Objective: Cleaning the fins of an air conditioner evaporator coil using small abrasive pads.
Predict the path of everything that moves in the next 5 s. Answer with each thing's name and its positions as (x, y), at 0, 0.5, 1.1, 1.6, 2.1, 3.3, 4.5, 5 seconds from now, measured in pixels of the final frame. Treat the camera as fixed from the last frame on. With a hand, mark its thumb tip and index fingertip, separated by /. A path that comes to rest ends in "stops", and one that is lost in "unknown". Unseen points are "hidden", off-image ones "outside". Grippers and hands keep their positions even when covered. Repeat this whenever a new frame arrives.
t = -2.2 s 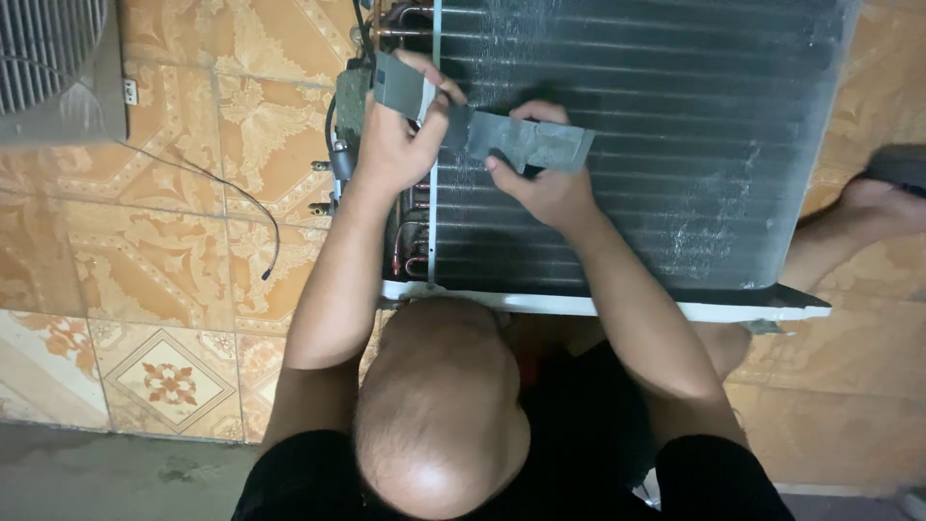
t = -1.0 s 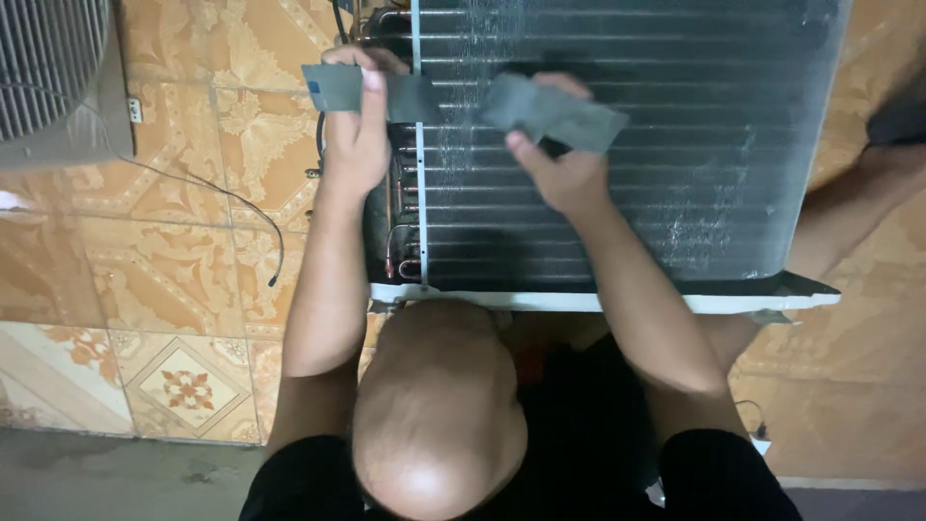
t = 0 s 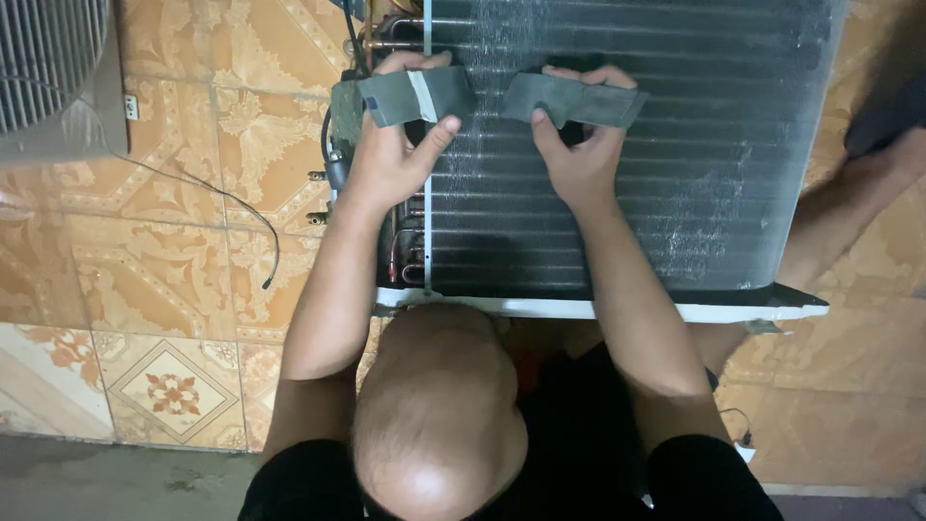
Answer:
grey abrasive pad with white band and blue mark: (418, 95) (425, 102) (428, 87) (444, 107) (442, 107) (482, 114) (481, 118) (449, 114)
plain grey-green abrasive pad: (574, 100) (624, 74) (623, 83) (653, 76) (650, 90) (645, 97) (626, 122) (613, 117)
left hand: (453, 119)/(437, 61) (469, 117)/(437, 65) (470, 111)/(430, 45) (483, 128)/(447, 70) (478, 125)/(443, 66) (506, 144)/(490, 77) (507, 150)/(500, 92) (485, 136)/(473, 78)
right hand: (536, 112)/(583, 81) (598, 90)/(666, 51) (592, 91)/(656, 53) (644, 98)/(688, 56) (657, 106)/(675, 64) (656, 97)/(663, 70) (627, 114)/(634, 96) (623, 112)/(641, 91)

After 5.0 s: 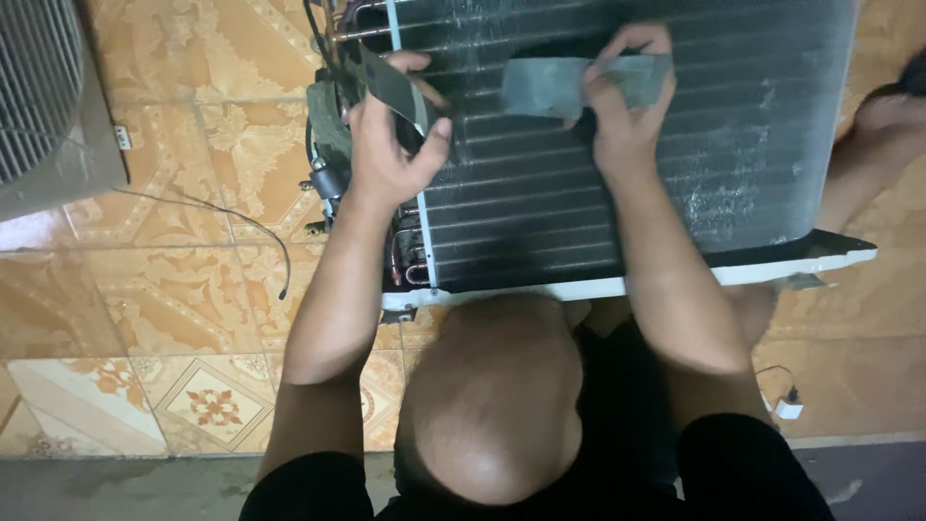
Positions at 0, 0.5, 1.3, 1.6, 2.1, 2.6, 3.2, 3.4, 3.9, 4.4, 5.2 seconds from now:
grey abrasive pad with white band and blue mark: (405, 101) (406, 94) (412, 97) (409, 100) (404, 110) (405, 105) (403, 113) (402, 113) (399, 105) (405, 123) (411, 114)
plain grey-green abrasive pad: (584, 84) (531, 114) (537, 113) (536, 114) (533, 113) (530, 115) (531, 113) (530, 112) (530, 113) (524, 114) (542, 106)
left hand: (447, 121)/(426, 60) (432, 111)/(417, 56) (437, 114)/(438, 85) (437, 117)/(421, 82) (439, 121)/(417, 87) (440, 118)/(414, 81) (418, 105)/(410, 92) (417, 105)/(408, 95) (413, 96)/(408, 86) (417, 123)/(412, 102) (421, 117)/(423, 92)
right hand: (595, 77)/(611, 52) (532, 113)/(546, 97) (524, 124)/(528, 91) (522, 123)/(526, 93) (574, 112)/(526, 89) (571, 107)/(523, 90) (566, 104)/(522, 87) (566, 102)/(523, 89) (547, 100)/(521, 98) (527, 110)/(512, 104) (544, 101)/(529, 92)

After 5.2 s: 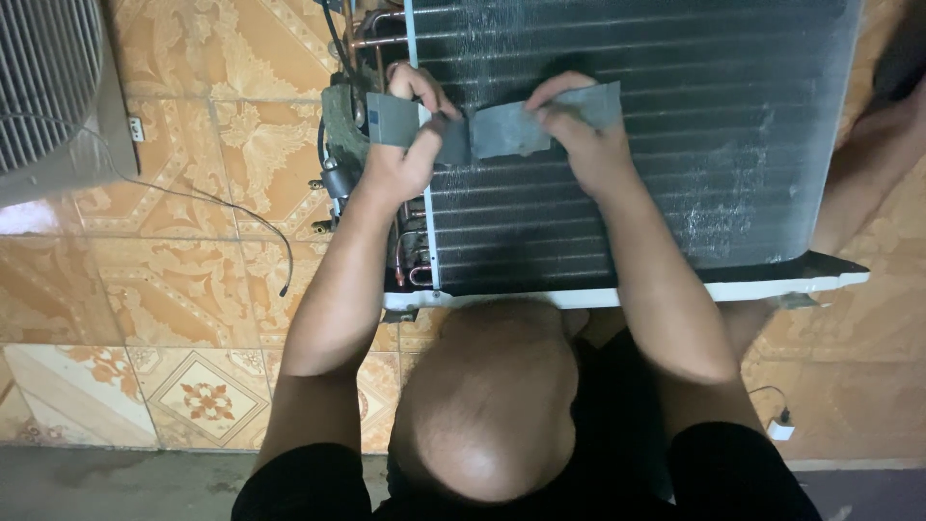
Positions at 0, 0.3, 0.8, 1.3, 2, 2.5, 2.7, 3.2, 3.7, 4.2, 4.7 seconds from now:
plain grey-green abrasive pad: (546, 122) (540, 132) (536, 136) (545, 128) (537, 135) (528, 137) (529, 134) (527, 130) (526, 129) (542, 122) (533, 134)
right hand: (547, 116)/(533, 108) (535, 128)/(529, 123) (530, 138)/(517, 127) (536, 122)/(531, 116) (527, 134)/(526, 126) (513, 128)/(514, 120) (510, 128)/(511, 120) (507, 127)/(510, 116) (506, 125)/(507, 117) (525, 116)/(529, 101) (507, 130)/(516, 121)

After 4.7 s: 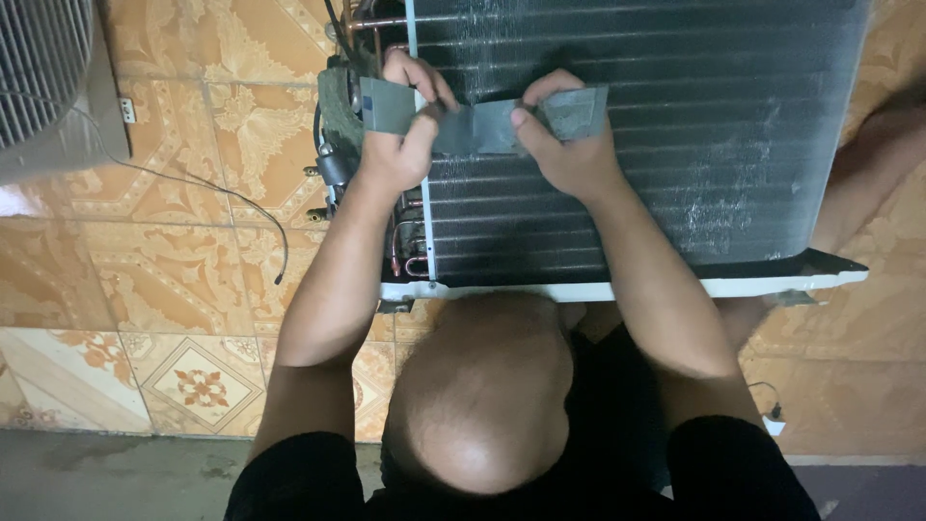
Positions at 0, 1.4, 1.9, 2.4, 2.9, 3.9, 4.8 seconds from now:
left hand: (427, 116)/(427, 94) (432, 122)/(433, 107) (439, 123)/(438, 107) (440, 123)/(439, 110) (442, 123)/(438, 107) stops
right hand: (512, 115)/(522, 107) (524, 120)/(523, 114) (518, 119)/(521, 119) (515, 121)/(517, 121) (519, 125)/(510, 119) (543, 101)/(538, 98) (528, 108)/(527, 102)

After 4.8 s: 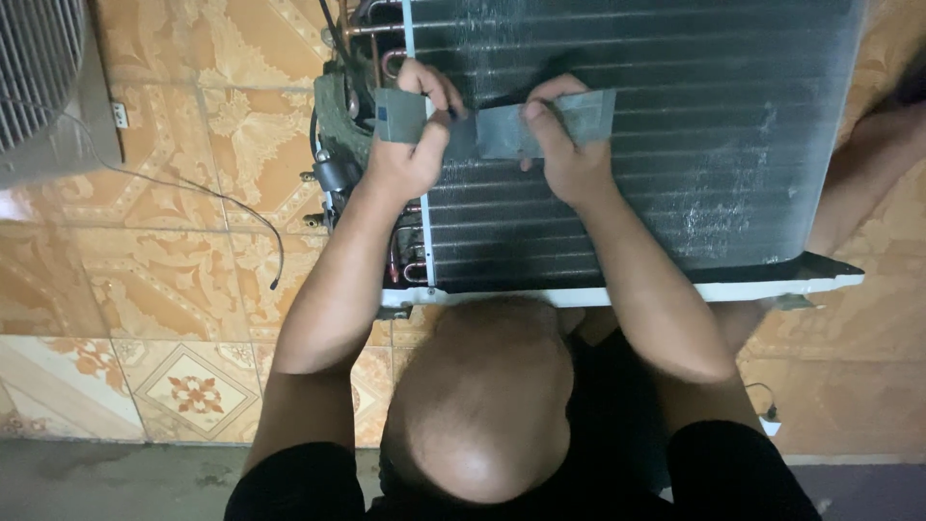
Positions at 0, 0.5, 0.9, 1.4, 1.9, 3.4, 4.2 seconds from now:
grey abrasive pad with white band and blue mark: (425, 123) (432, 129) (430, 129) (431, 133) (427, 134) (441, 138) (436, 155)
plain grey-green abrasive pad: (546, 124) (539, 135) (541, 133) (536, 145) (551, 130) (632, 97) (827, 207)
left hand: (438, 122)/(443, 103) (451, 129)/(451, 113) (447, 128)/(444, 116) (451, 133)/(451, 124) (448, 133)/(448, 118) (455, 139)/(461, 118) (471, 152)/(453, 127)
right hand: (531, 110)/(530, 104) (514, 131)/(522, 120) (522, 124)/(529, 116) (513, 144)/(520, 131) (533, 119)/(537, 111) (604, 89)/(635, 85) (866, 205)/(827, 179)

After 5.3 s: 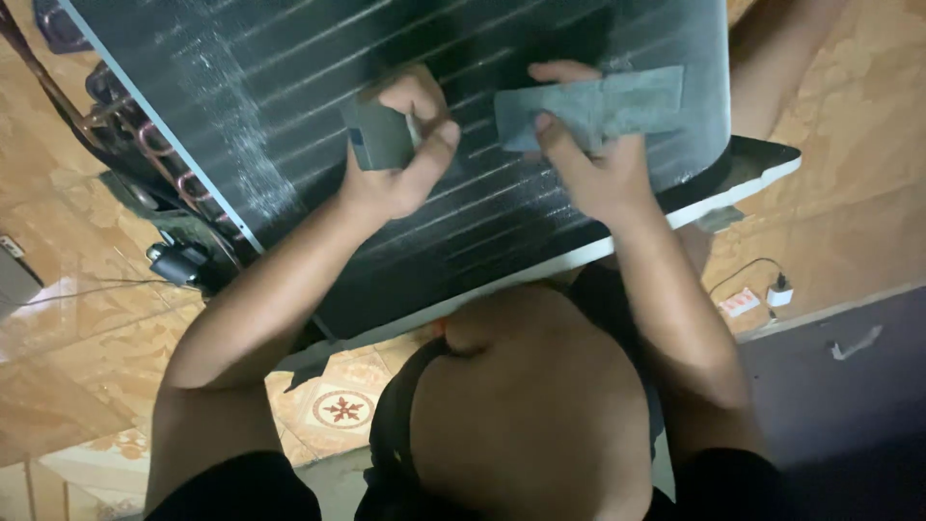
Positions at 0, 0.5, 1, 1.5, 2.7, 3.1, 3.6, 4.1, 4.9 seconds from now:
grey abrasive pad with white band and blue mark: (394, 137) (432, 146) (411, 160) (421, 153) (430, 169) (399, 139) (510, 105) (512, 80) (537, 133)
plain grey-green abrasive pad: (590, 110) (572, 104) (560, 129) (551, 129) (552, 126) (643, 96) (682, 47) (674, 41) (708, 161)
left hand: (453, 130)/(433, 135) (475, 173)/(434, 121) (467, 183)/(431, 155) (468, 185)/(450, 156) (478, 193)/(442, 161) (453, 147)/(429, 131) (561, 103)/(558, 76) (568, 86)/(548, 90) (591, 164)/(551, 150)
right hand: (545, 125)/(542, 75) (518, 108)/(517, 71) (510, 139)/(512, 106) (497, 132)/(501, 114) (499, 135)/(496, 109) (592, 99)/(598, 64) (634, 60)/outside (625, 54)/outside (686, 141)/(675, 124)

